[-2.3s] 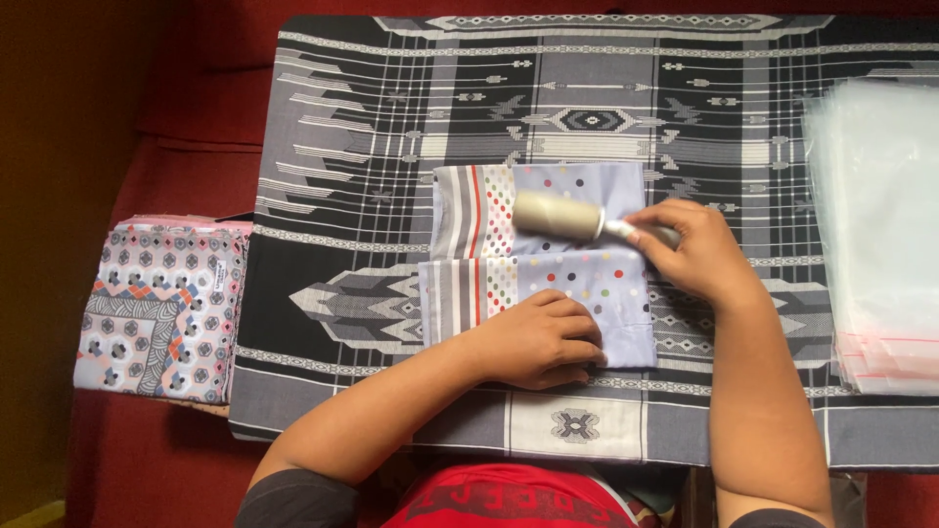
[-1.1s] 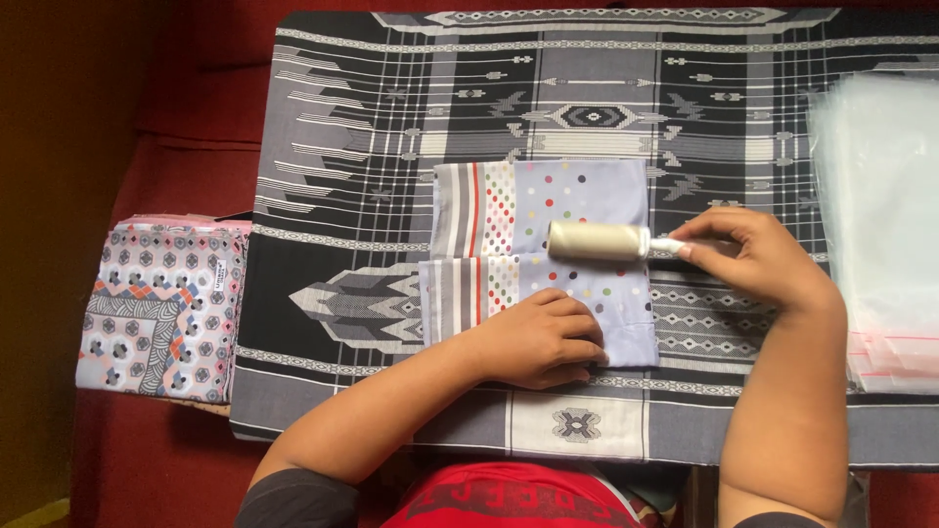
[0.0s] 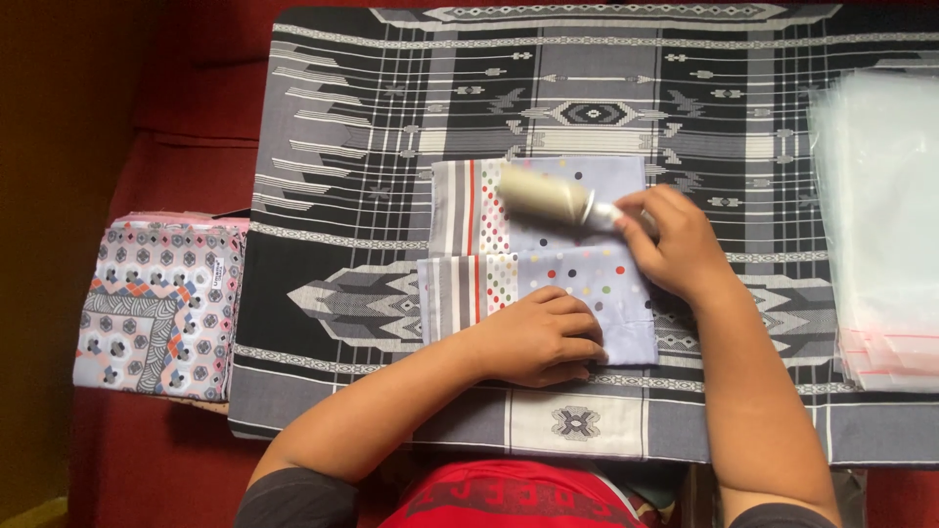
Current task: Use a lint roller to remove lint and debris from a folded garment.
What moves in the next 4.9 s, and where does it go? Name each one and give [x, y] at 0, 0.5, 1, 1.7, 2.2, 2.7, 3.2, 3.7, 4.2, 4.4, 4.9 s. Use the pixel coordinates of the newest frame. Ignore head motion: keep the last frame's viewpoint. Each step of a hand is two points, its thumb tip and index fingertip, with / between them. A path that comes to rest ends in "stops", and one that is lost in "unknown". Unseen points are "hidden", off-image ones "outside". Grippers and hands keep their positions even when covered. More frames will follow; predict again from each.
lint roller with white handle: [575, 204] [549, 240] [544, 207] [534, 215] [535, 226] [527, 215] [516, 200] [509, 208] [502, 225] [503, 238] [503, 217]
right hand: [620, 219]/[617, 207] [591, 243]/[588, 232] [587, 223]/[581, 212] [579, 227]/[575, 222] [582, 232]/[576, 224] [574, 226]/[565, 217] [567, 215]/[556, 201] [558, 220]/[547, 208] [552, 222]/[543, 213] [547, 233]/[540, 228] [549, 221]/[541, 213]

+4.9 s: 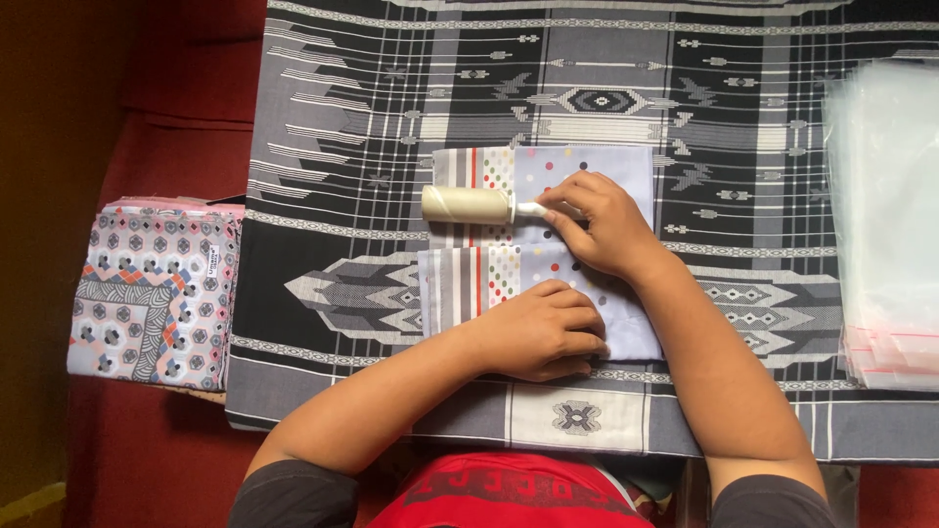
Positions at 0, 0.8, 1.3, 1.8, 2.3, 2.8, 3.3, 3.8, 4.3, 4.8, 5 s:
lint roller with white handle: [502, 207] [503, 208] [504, 229] [495, 207] [514, 176] [680, 180] [729, 191] stops
folded lavender polka-dot cloth with striped border: [540, 252] [540, 252] [540, 252] [540, 252] [540, 252] [540, 252] [540, 252] [551, 248] [551, 240] [551, 223] [548, 220]
left hand: [591, 368]/[597, 349] [590, 367]/[597, 349] [589, 366]/[598, 348] [591, 367]/[599, 350] [591, 367]/[599, 347] [596, 344]/[597, 345] [554, 297]/[555, 284] [459, 264]/[455, 251] [467, 232]/[464, 212] [461, 159]/[454, 150] [464, 151]/[456, 144]
right hand: [549, 211]/[541, 202] [547, 210]/[541, 200] [547, 223]/[541, 216] [541, 209]/[535, 201] [561, 192]/[555, 180] [718, 239]/[704, 225] [646, 267]/[641, 256] [634, 261]/[644, 257] [626, 238]/[626, 221] [642, 163]/[649, 154] [626, 161]/[634, 153]

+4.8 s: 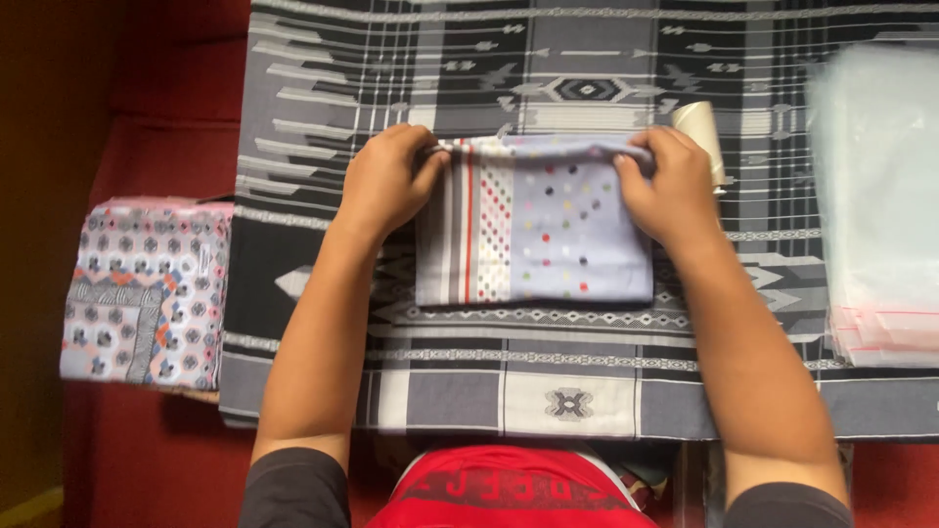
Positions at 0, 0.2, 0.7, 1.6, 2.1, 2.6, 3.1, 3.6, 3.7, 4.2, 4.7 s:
lint roller with white handle: [710, 173] [710, 173] [710, 173] [710, 173] [710, 173] [626, 191] [646, 193] [607, 197] [638, 189] [626, 200] [612, 207]
left hand: [442, 159]/[435, 150] [446, 150]/[437, 144] [454, 149]/[461, 135] [507, 192]/[491, 139] [507, 196]/[492, 138] [492, 184]/[491, 139] stops
right hand: [624, 158]/[631, 150] [609, 157]/[617, 148] [589, 158]/[604, 123] [545, 187]/[566, 135] [665, 198]/[692, 199] [610, 230]/[623, 214] [631, 225]/[645, 213] [600, 231]/[609, 218] [625, 223]/[637, 211] [619, 234]/[629, 223] [607, 238]/[616, 228]

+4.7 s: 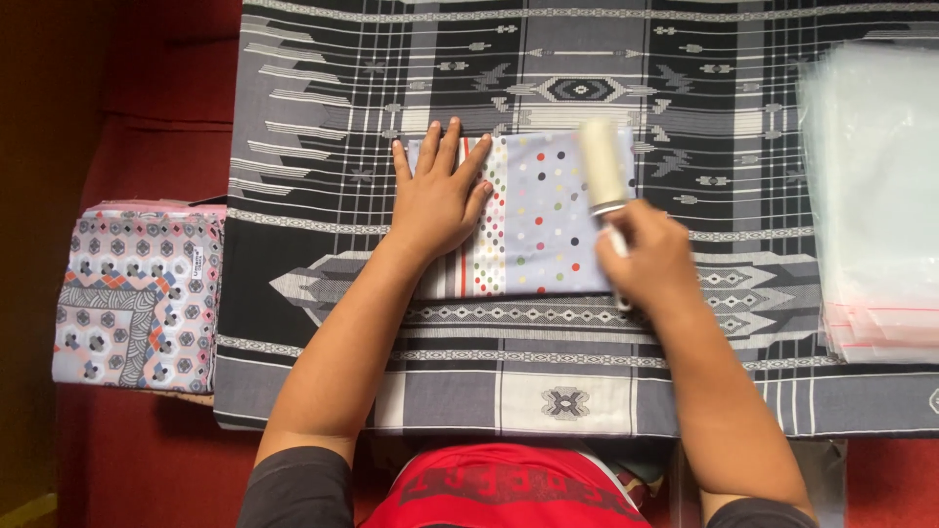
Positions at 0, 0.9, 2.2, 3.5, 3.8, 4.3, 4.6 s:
lint roller with white handle: [607, 202] [534, 226] [559, 212] [610, 202] [548, 231] [536, 235] [583, 210]
right hand: [603, 234]/[612, 225] [542, 259]/[538, 243] [564, 240]/[564, 228] [607, 233]/[610, 224] [555, 258]/[555, 249] [543, 264]/[545, 256] [580, 240]/[585, 233]

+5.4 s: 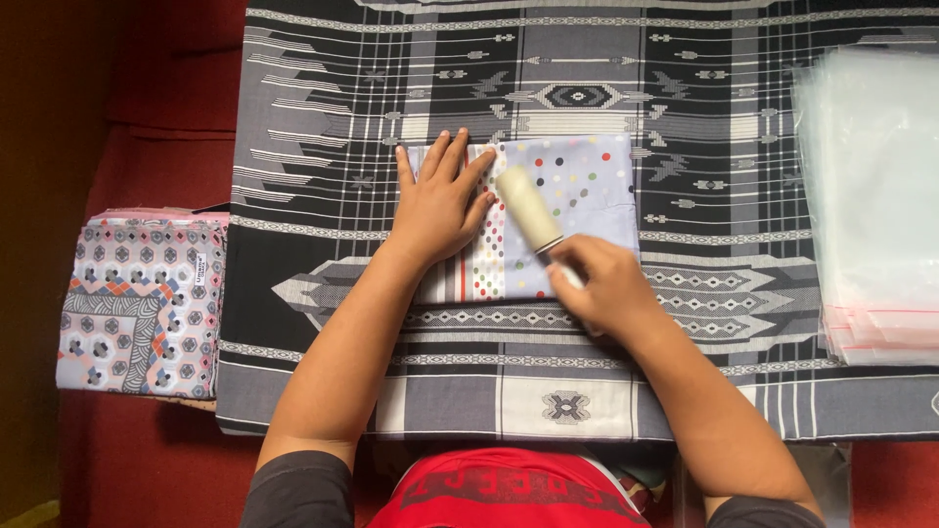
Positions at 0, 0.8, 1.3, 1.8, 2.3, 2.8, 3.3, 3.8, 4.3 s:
lint roller with white handle: [544, 241] [598, 208] [593, 208] [607, 207] [595, 212] [579, 219] [539, 241] [544, 241] [547, 238]
right hand: [553, 267]/[554, 254] [595, 242]/[602, 231] [592, 241]/[598, 230] [603, 238]/[609, 227] [596, 241]/[601, 231] [581, 249]/[586, 237] [549, 269]/[548, 257] [554, 269]/[554, 258] [556, 265]/[555, 254]

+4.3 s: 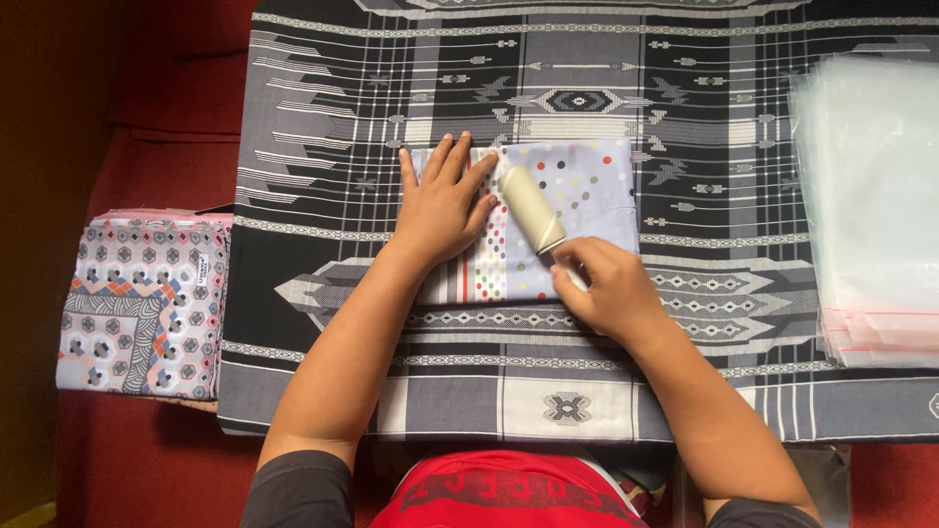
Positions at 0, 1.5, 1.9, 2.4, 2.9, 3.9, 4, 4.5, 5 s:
lint roller with white handle: [549, 241] [573, 223] [606, 211] [615, 210] [603, 215] [564, 230] [591, 219] [558, 234] [568, 230]
right hand: [557, 268]/[557, 257] [574, 252]/[579, 243] [604, 241]/[609, 232] [610, 241]/[616, 231] [604, 247]/[608, 233] [567, 259]/[571, 250] [592, 249]/[595, 239] [566, 264]/[567, 254] [573, 257]/[579, 248]

